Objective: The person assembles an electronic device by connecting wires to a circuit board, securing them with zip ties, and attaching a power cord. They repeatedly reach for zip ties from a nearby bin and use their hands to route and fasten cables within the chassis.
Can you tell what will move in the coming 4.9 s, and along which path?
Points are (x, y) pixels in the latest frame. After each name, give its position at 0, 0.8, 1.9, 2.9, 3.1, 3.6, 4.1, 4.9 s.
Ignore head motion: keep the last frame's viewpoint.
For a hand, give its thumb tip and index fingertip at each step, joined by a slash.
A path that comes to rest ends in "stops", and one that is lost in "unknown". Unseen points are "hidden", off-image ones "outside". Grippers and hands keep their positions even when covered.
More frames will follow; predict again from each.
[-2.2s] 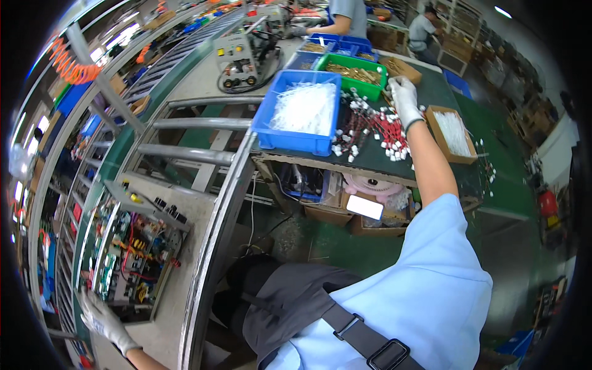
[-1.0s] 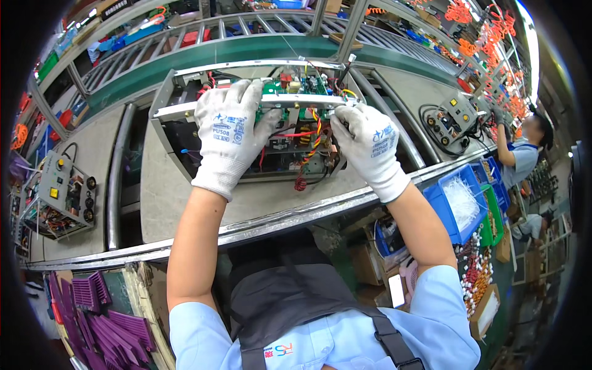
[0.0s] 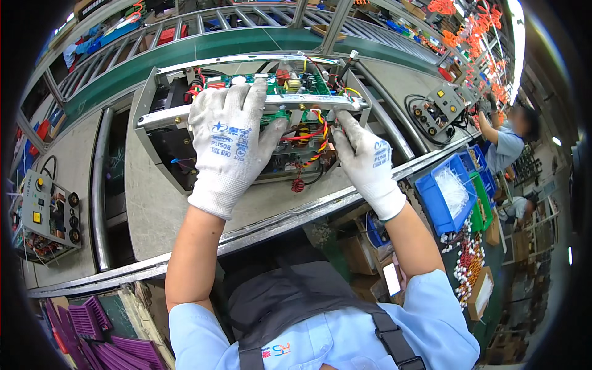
open metal chassis with circuit boards: (259, 118) (250, 124) (250, 124) (250, 124) (250, 124) (257, 116) (255, 134) (237, 122)
red and black wire with white connectors: (337, 129) (328, 206) (339, 136) (319, 138) (316, 137) (319, 138) hidden hidden
left hand: (277, 123)/(261, 83) (323, 215)/(315, 201) (297, 204)/(295, 197) (301, 207)/(297, 195) (296, 205)/(293, 195) (295, 117)/(289, 99) (277, 176)/(268, 162) (156, 172)/(130, 157)
right hand: (337, 134)/(335, 117) (333, 186)/(319, 195) (319, 139)/(322, 137) (314, 144)/(313, 139) (313, 145)/(311, 138) (320, 166)/(313, 152) (382, 117)/(375, 99) (427, 156)/(428, 150)

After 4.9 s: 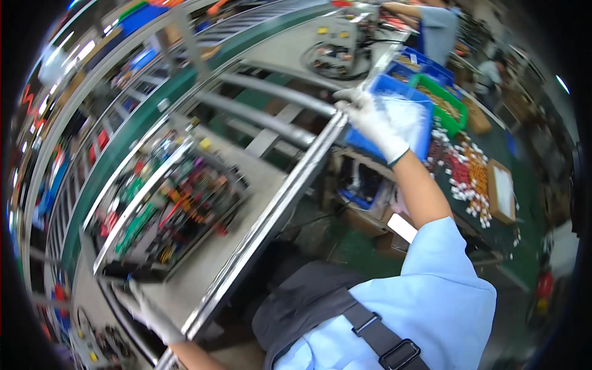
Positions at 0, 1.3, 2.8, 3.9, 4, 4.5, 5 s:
open metal chassis with circuit boards: (165, 205) (165, 205) (165, 205) (153, 205) (153, 208) (146, 233) (143, 231)
bunch of white zip ties: hidden (422, 79) (250, 264) (197, 212) (191, 227) (214, 256) hidden
left hand: (133, 285)/(115, 284) (163, 328)/(152, 320) (258, 266)/(259, 252) (177, 195)/(185, 185) (187, 218)/(191, 207) (207, 241)/(209, 227) (222, 182)/(220, 179)
right hand: (336, 108)/(336, 98) (424, 73)/(420, 70) (255, 244)/(240, 239) (215, 179)/(219, 149) (217, 181)/(218, 154) (206, 181)/(192, 177) (176, 149)/(176, 144)

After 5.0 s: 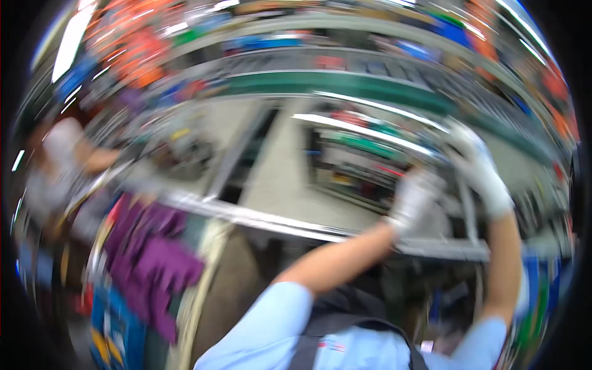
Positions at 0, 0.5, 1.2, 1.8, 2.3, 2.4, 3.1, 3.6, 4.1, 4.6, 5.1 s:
bunch of white zip ties: hidden hidden (423, 177) (421, 181) (419, 174) (390, 172) (393, 177) (389, 165) (403, 159) (356, 185) (362, 182)
white zip tie: hidden hidden (455, 169) (453, 173) (444, 178) (445, 169) hidden hidden hidden (438, 185) (438, 185)
left hand: (431, 196)/(433, 193) (443, 166)/(442, 161) (443, 176)/(443, 171) (441, 181)/(440, 180) (434, 172)/(424, 168) (412, 161)/(412, 158) (406, 173)/(398, 167) (404, 162)/(399, 164) (408, 155)/(399, 156) (364, 178)/(361, 162) (374, 181)/(373, 171)
right hand: (445, 150)/(447, 147) (452, 145)/(445, 137) (453, 177)/(453, 168) (450, 172)/(449, 166) (441, 201)/(443, 195) (445, 190)/(443, 185) (418, 166)/(424, 147) (416, 161)/(426, 150) (424, 159)/(426, 145) (412, 191)/(407, 180) (420, 175)/(412, 175)

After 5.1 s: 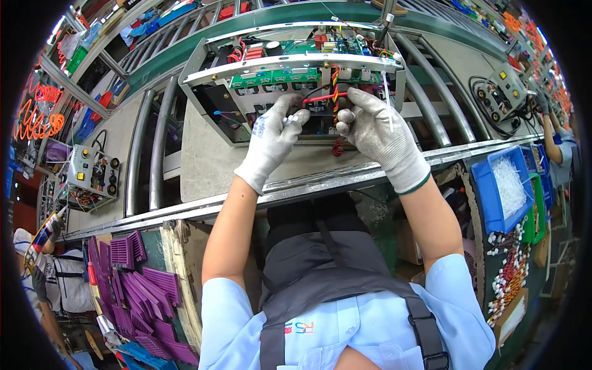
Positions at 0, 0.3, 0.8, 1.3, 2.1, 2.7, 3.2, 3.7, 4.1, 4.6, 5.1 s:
open metal chassis with circuit boards: (294, 85) (294, 85) (294, 85) (315, 83) (323, 88) (279, 88) stops
bunch of white zip ties: (290, 120) (272, 144) (262, 141) (292, 139) (302, 146) (318, 184) (271, 184) (302, 184) (286, 119) (217, 153) (295, 117)
white zip tie: hidden hidden hidden hidden hidden hidden (343, 176) (340, 171) (336, 104) (318, 106) (326, 103)
left hand: (304, 115)/(299, 103) (326, 136)/(325, 127) (306, 135)/(310, 120) (328, 124)/(321, 123) (309, 137)/(305, 125) (321, 186)/(331, 177) (289, 174)/(289, 158) (315, 167)/(320, 149) (294, 108)/(300, 90) (280, 119)/(281, 106) (320, 112)/(314, 110)
right hand: (357, 89)/(348, 92) (322, 102)/(327, 99) (333, 114)/(342, 102) (354, 110)/(358, 102) (400, 111)/(404, 101) (334, 196)/(330, 177) (379, 171)/(373, 159) (369, 162)/(362, 160) (366, 106)/(361, 97) (325, 107)/(326, 100) (347, 107)/(336, 98)

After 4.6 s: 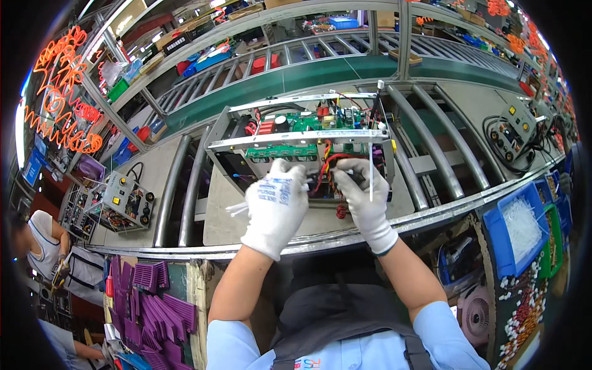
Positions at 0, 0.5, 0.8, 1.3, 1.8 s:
bunch of white zip ties: (245, 208) (311, 183) (313, 188) (312, 189) (311, 180)
white zip tie: (333, 172) (339, 170) (340, 174) (339, 172) (333, 192)
left hand: (299, 183)/(301, 171) (332, 179)/(329, 176) (334, 183)/(326, 180) (333, 186)/(324, 182) (329, 169)/(320, 165)
right hand: (338, 173)/(340, 167) (357, 174)/(348, 166) (353, 175)/(348, 167) (351, 181)/(348, 171) (341, 221)/(337, 216)

